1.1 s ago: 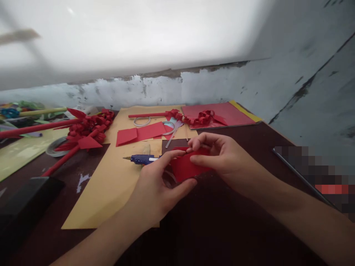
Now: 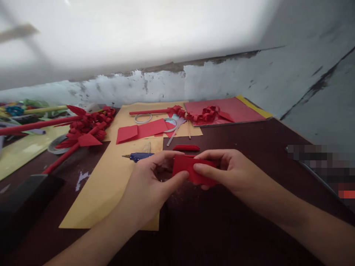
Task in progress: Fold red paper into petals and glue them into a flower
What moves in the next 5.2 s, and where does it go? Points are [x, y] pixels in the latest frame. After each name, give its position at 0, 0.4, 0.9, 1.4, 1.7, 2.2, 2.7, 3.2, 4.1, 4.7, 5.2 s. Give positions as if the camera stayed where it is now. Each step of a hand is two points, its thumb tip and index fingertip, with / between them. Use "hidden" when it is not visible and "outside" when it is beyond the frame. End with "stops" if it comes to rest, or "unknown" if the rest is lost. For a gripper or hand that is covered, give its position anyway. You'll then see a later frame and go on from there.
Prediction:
small red paper rectangle: [194, 170] [198, 163] [193, 157] [193, 154] [189, 152] [191, 156] [193, 161] [194, 163] stops
left hand: [191, 170]/[189, 157] [178, 156]/[175, 145] [184, 162]/[186, 161] [186, 163]/[187, 159] [181, 159]/[182, 158] [180, 160]/[174, 164] [178, 162]/[166, 170] [178, 161]/[167, 172] [180, 163]/[166, 175] [180, 163]/[163, 176] [180, 162]/[174, 157]
right hand: [188, 169]/[189, 165] [192, 158]/[194, 159] [202, 148]/[194, 146] [196, 159]/[192, 156] [197, 158]/[198, 155] [198, 158]/[208, 165] [202, 155]/[220, 167] [202, 159]/[220, 171] [201, 162]/[221, 174] [202, 158]/[220, 173] [201, 160]/[218, 166]

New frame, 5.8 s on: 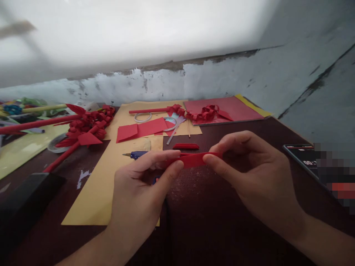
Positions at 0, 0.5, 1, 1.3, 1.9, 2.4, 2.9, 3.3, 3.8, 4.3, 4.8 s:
small red paper rectangle: [195, 160] [195, 160] [203, 169] [202, 169] [202, 171] [200, 171] [200, 173] [200, 174] [201, 169] [202, 164] [200, 167]
left hand: [181, 160]/[180, 154] [182, 161]/[184, 155] [187, 168]/[190, 164] [190, 169]/[193, 166] [193, 176]/[197, 167] [190, 175]/[194, 165] [197, 181]/[198, 171] [198, 180]/[194, 170] [192, 173]/[186, 157] [187, 165]/[181, 153] [189, 171]/[186, 157]
right hand: [204, 154]/[217, 151] [204, 154]/[207, 145] [194, 177]/[194, 170] [195, 175]/[196, 174] [194, 179]/[194, 175] [193, 178]/[198, 179] [193, 181]/[201, 186] [191, 180]/[207, 188] [192, 174]/[220, 181] [193, 167]/[228, 179] [190, 174]/[224, 182]

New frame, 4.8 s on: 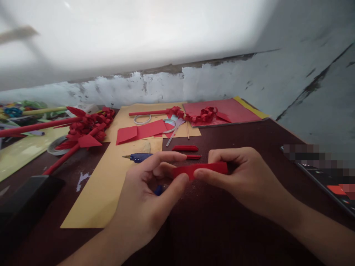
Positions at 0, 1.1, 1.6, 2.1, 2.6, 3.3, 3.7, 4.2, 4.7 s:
small red paper rectangle: [199, 169] [186, 165] [190, 174] [191, 177] [196, 171] [197, 169] [189, 168] [180, 160] [186, 179]
left hand: [188, 173]/[185, 159] [181, 169]/[176, 156] [190, 180]/[184, 161] [188, 183]/[182, 163] [182, 176]/[174, 156] [185, 170]/[177, 146] [186, 169]/[186, 165] [181, 162]/[176, 152] [192, 183]/[190, 163]
right hand: [188, 175]/[222, 183] [206, 143]/[207, 155] [190, 183]/[189, 184] [193, 192]/[192, 188] [197, 183]/[199, 182] [196, 178]/[198, 179] [197, 174]/[200, 177] [204, 152]/[210, 161] [190, 178]/[189, 170]

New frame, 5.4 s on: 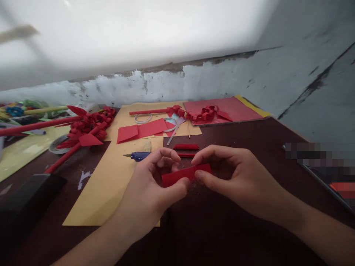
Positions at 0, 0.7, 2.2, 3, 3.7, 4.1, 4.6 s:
small red paper rectangle: [186, 175] [194, 162] [185, 186] [190, 188] [198, 171] [205, 167] [190, 176]
left hand: [190, 180]/[181, 163] [184, 168]/[168, 158] [194, 173]/[189, 168] [195, 178]/[185, 177] [187, 175]/[181, 168] [180, 171]/[179, 164] [185, 183]/[195, 172]
right hand: [193, 174]/[191, 167] [201, 159]/[199, 157] [193, 175]/[195, 177] [195, 176]/[194, 189] [209, 148]/[213, 161] [213, 141]/[220, 156] [199, 160]/[205, 170]

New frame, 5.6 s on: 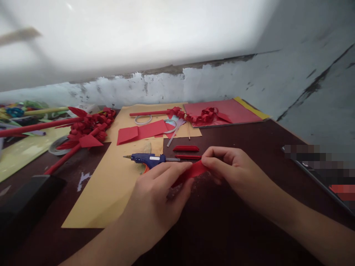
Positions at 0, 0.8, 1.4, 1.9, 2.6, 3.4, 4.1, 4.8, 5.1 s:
small red paper rectangle: [189, 173] [187, 173] [187, 172] [188, 172] [188, 172] [185, 175] [200, 191] [203, 184] [207, 182]
left hand: [188, 178]/[193, 167] [189, 179]/[193, 166] [187, 175]/[191, 162] [187, 177]/[193, 165] [186, 176]/[194, 165] [180, 175]/[189, 169] [195, 174]/[193, 195] [190, 174]/[190, 177] [188, 170]/[194, 173]
right hand: [197, 160]/[205, 171] [198, 160]/[206, 172] [197, 162]/[206, 174] [198, 162]/[207, 175] [197, 161]/[207, 174] [197, 162]/[207, 177] [189, 175]/[192, 178] [189, 171]/[187, 176] [191, 170]/[188, 173]

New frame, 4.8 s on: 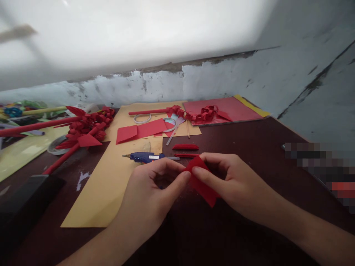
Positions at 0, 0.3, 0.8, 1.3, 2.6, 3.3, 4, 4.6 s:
small red paper rectangle: [202, 183] [206, 181] [212, 184] [212, 186] [210, 190] stops
left hand: [188, 173]/[188, 176] [187, 169]/[193, 172] [192, 168]/[193, 173] [196, 171]/[192, 174] [194, 173]/[190, 177] [189, 169]/[189, 179] [188, 175]/[186, 184] [185, 178]/[186, 185]
right hand: [188, 170]/[186, 175] [189, 169]/[187, 172] [189, 178]/[194, 183] [189, 167]/[193, 184] [190, 183]/[193, 189] [190, 180]/[200, 195] [190, 179]/[204, 195] [189, 180]/[201, 195]

